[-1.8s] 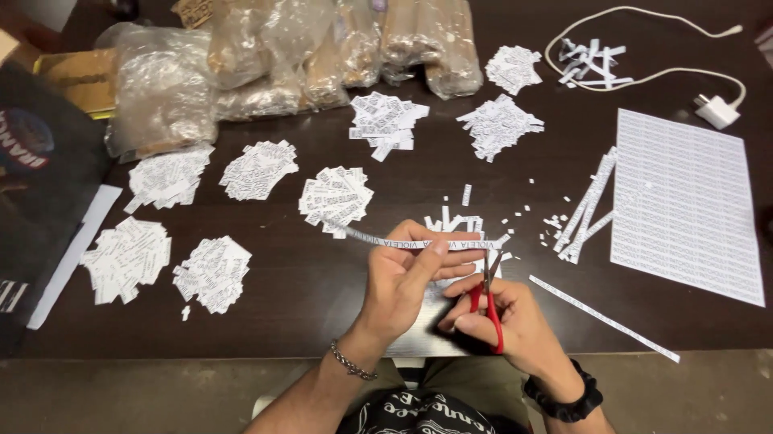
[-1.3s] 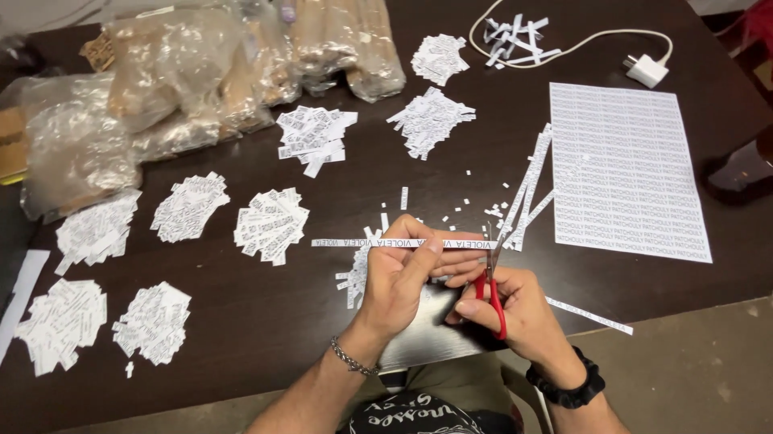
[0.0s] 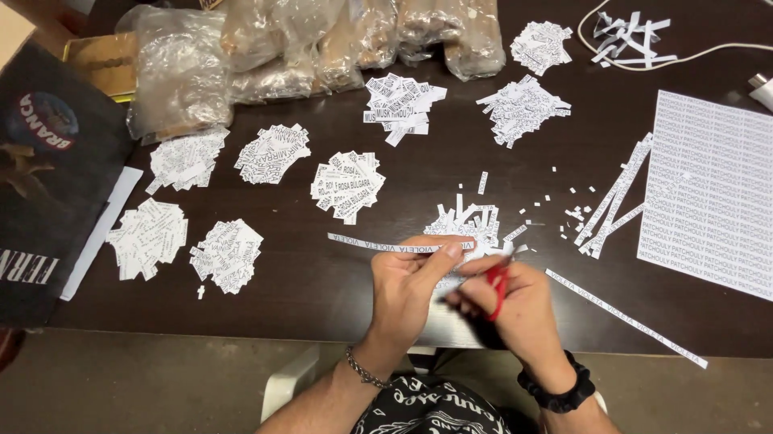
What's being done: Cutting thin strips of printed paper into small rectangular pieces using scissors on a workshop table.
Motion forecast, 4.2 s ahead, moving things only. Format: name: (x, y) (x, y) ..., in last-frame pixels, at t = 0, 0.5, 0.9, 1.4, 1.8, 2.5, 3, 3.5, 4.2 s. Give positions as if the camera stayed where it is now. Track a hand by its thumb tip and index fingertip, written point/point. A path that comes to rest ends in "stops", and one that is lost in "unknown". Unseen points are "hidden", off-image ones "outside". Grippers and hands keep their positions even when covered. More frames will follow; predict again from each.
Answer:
red-handled scissors: (499, 280) (544, 257) (455, 300) (498, 279) (518, 263) (457, 298) (486, 288) (486, 307) (459, 302)
thin printed paper strip: (401, 248) (400, 259) (405, 252) (392, 259) (405, 268) (423, 262) (403, 260) (427, 238) (445, 265)
left hand: (460, 245)/(470, 242) (432, 260)/(445, 254) (440, 251)/(445, 254) (442, 261)/(451, 254) (445, 271)/(455, 266) (446, 261)/(456, 271) (432, 261)/(440, 258) (422, 248)/(431, 247) (441, 272)/(431, 278)
right hand: (464, 280)/(459, 273) (487, 253)/(500, 239) (421, 325)/(419, 309) (459, 273)/(456, 276) (463, 266)/(469, 260) (424, 322)/(425, 314) (454, 300)/(443, 299) (460, 343)/(451, 316) (431, 332)/(431, 318)

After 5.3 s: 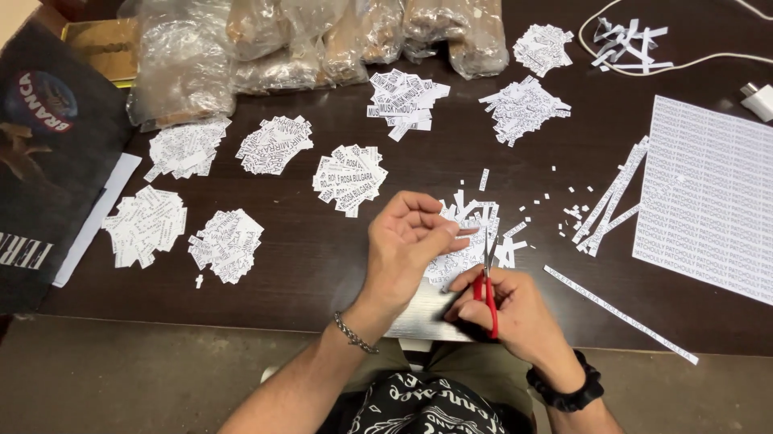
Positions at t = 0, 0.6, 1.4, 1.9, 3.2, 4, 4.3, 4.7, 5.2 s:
red-handled scissors: (487, 280) (488, 277) (722, 407) (618, 343) (489, 304) (478, 310) (477, 299) (532, 276) (462, 299)
thin printed paper strip: (621, 313) (621, 313) (648, 334) (543, 372) (409, 242) (421, 251) (411, 253) (414, 256) (406, 238)
left hand: (456, 228)/(441, 212) (459, 236)/(444, 218) (579, 382)/(613, 328) (524, 325)/(529, 327) (425, 239)/(438, 249) (440, 244)/(459, 252) (448, 252)/(456, 267) (459, 263)/(465, 275) (423, 233)/(439, 234)
right hand: (454, 306)/(451, 294) (455, 290)/(459, 304) (718, 410)/(653, 377) (562, 336)/(561, 320) (456, 333)/(453, 306) (443, 347)/(444, 316) (442, 321)/(443, 322) (476, 273)/(493, 256) (427, 330)/(425, 303)

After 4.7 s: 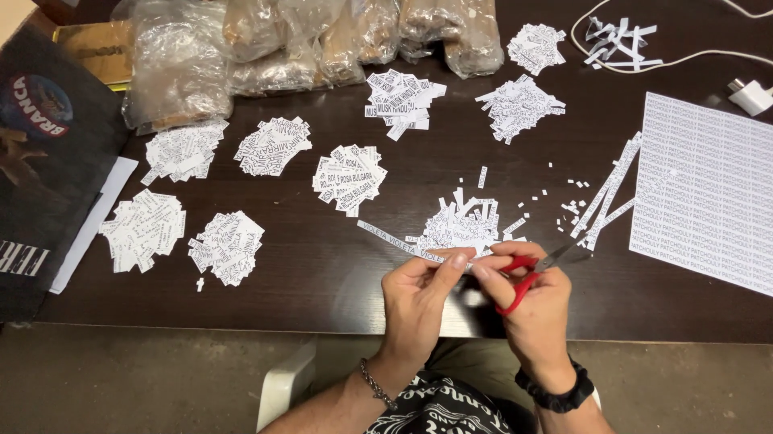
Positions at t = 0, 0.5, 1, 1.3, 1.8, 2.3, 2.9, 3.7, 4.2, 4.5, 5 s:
red-handled scissors: (531, 270) (463, 294) (476, 284) (525, 262) (457, 291) (501, 269) (485, 279) (470, 281) (487, 291) (488, 291) (573, 279)
thin printed paper strip: (417, 252) (411, 234) (410, 248) (425, 258) (420, 243) (422, 257) (405, 241) (419, 249) (443, 247) (479, 248) (573, 233)
left hand: (461, 258)/(467, 270) (425, 229)/(440, 231) (442, 246)/(454, 255) (452, 260)/(461, 252) (433, 240)/(445, 251) (448, 256)/(458, 250) (410, 244)/(417, 240) (426, 251)/(434, 244) (441, 244)/(442, 239) (473, 249)/(474, 250) (573, 232)/(571, 227)
right hand: (477, 268)/(493, 251) (431, 325)/(427, 299) (442, 298)/(440, 292) (473, 262)/(483, 248) (430, 316)/(423, 299) (458, 270)/(460, 265) (451, 294)/(444, 279) (446, 300)/(433, 301) (461, 327)/(458, 305) (461, 323)/(463, 304) (536, 288)/(536, 289)

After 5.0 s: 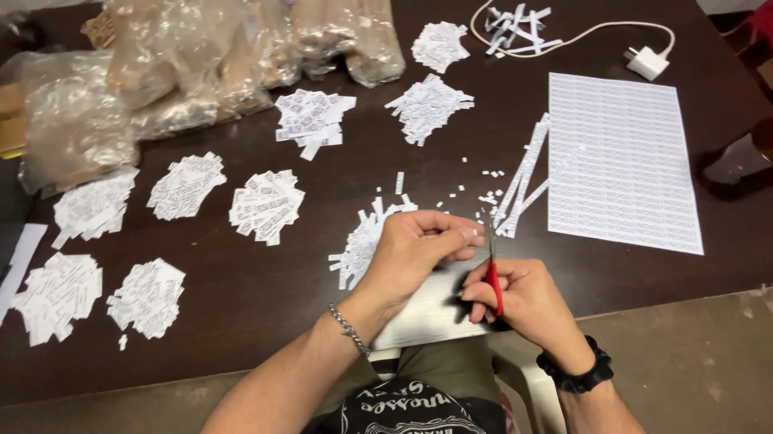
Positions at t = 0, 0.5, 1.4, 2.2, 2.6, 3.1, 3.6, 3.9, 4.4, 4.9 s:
red-handled scissors: (493, 275) (631, 309) (613, 330) (597, 351) (494, 361) (467, 362) (461, 363) (444, 367) (437, 367) (486, 326)
pair of thin printed paper strips: (523, 181) (523, 181) (534, 269) (500, 277) (470, 304) (445, 362) (437, 374) (423, 387) (411, 382) (398, 367)
thin printed paper strip: (536, 193) (536, 193) (556, 251) (553, 256) (560, 269) stops
left hand: (473, 233)/(476, 226) (495, 240)/(489, 227) (504, 337)/(513, 337) (456, 352)/(463, 348) (432, 384)/(442, 374) outside outside (371, 391)/(368, 352) (415, 327)/(430, 338) (424, 350)/(420, 356)
right hand: (458, 290)/(462, 290) (618, 326)/(566, 302) (558, 349)/(576, 278) (549, 359)/(545, 343) (452, 363)/(451, 352) (426, 367)/(424, 362) (423, 356)/(424, 363) (398, 368)/(390, 398) (392, 381)/(395, 388) (431, 329)/(440, 330)

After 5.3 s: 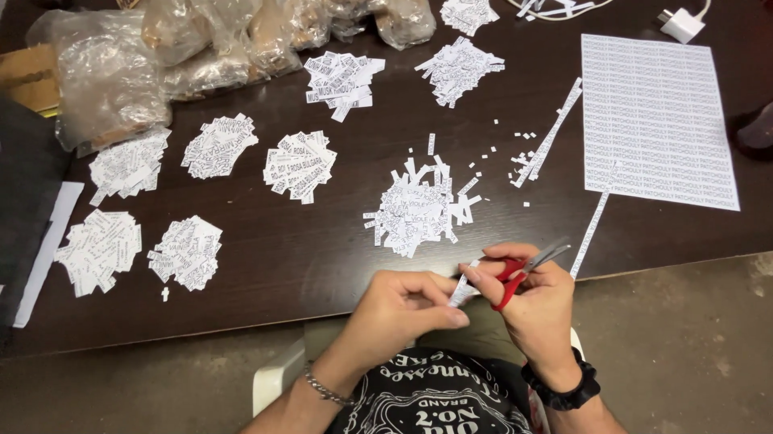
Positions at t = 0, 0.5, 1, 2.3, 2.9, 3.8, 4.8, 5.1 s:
red-handled scissors: (522, 270) (523, 276) (518, 274) (527, 260) (524, 249) (597, 181) (463, 224) (486, 192)
pair of thin printed paper strips: (457, 297) (434, 315) (430, 324) (423, 302) (455, 234) (480, 206) (401, 214) (411, 220)
left hand: (465, 318)/(453, 310) (463, 298)/(448, 292) (467, 304)/(453, 298) (448, 279)/(454, 278) (499, 221)/(490, 227) (523, 197)/(526, 205) (432, 193)/(436, 203) (430, 207)/(430, 225)
right hand: (466, 274)/(483, 256) (471, 284)/(476, 269) (466, 282)/(472, 283) (480, 276)/(489, 259) (503, 279)/(495, 268) (547, 190)/(563, 167) (432, 244)/(438, 256) (441, 209)/(450, 177)

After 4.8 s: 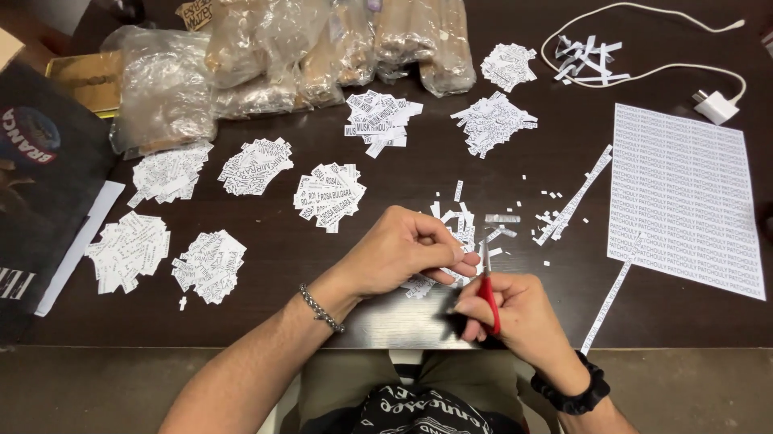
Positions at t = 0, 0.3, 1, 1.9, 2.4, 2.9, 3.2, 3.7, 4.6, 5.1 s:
red-handled scissors: (487, 285) (514, 257) (463, 295) (465, 295) (462, 288) (502, 258) (518, 251) (452, 299) (501, 265) (513, 255)
pair of thin printed paper strips: (429, 270) (436, 275) (435, 253) (437, 237) (425, 257) (426, 263) (429, 263) (417, 257) (421, 267) (427, 266)
left hand: (462, 254)/(465, 264) (458, 266)/(456, 284) (439, 244)/(444, 255) (434, 241)/(436, 250) (441, 255)/(447, 263) (439, 262)/(446, 274) (424, 263)/(434, 265) (432, 254)/(438, 262) (433, 266)/(442, 275) (421, 269)/(431, 267)
right hand: (453, 300)/(458, 312) (467, 268)/(479, 236) (434, 322)/(432, 302) (440, 325)/(433, 301) (433, 306)/(438, 315) (455, 267)/(468, 242) (467, 259)/(486, 236) (424, 324)/(427, 311) (453, 271)/(467, 245) (464, 261)/(480, 239)

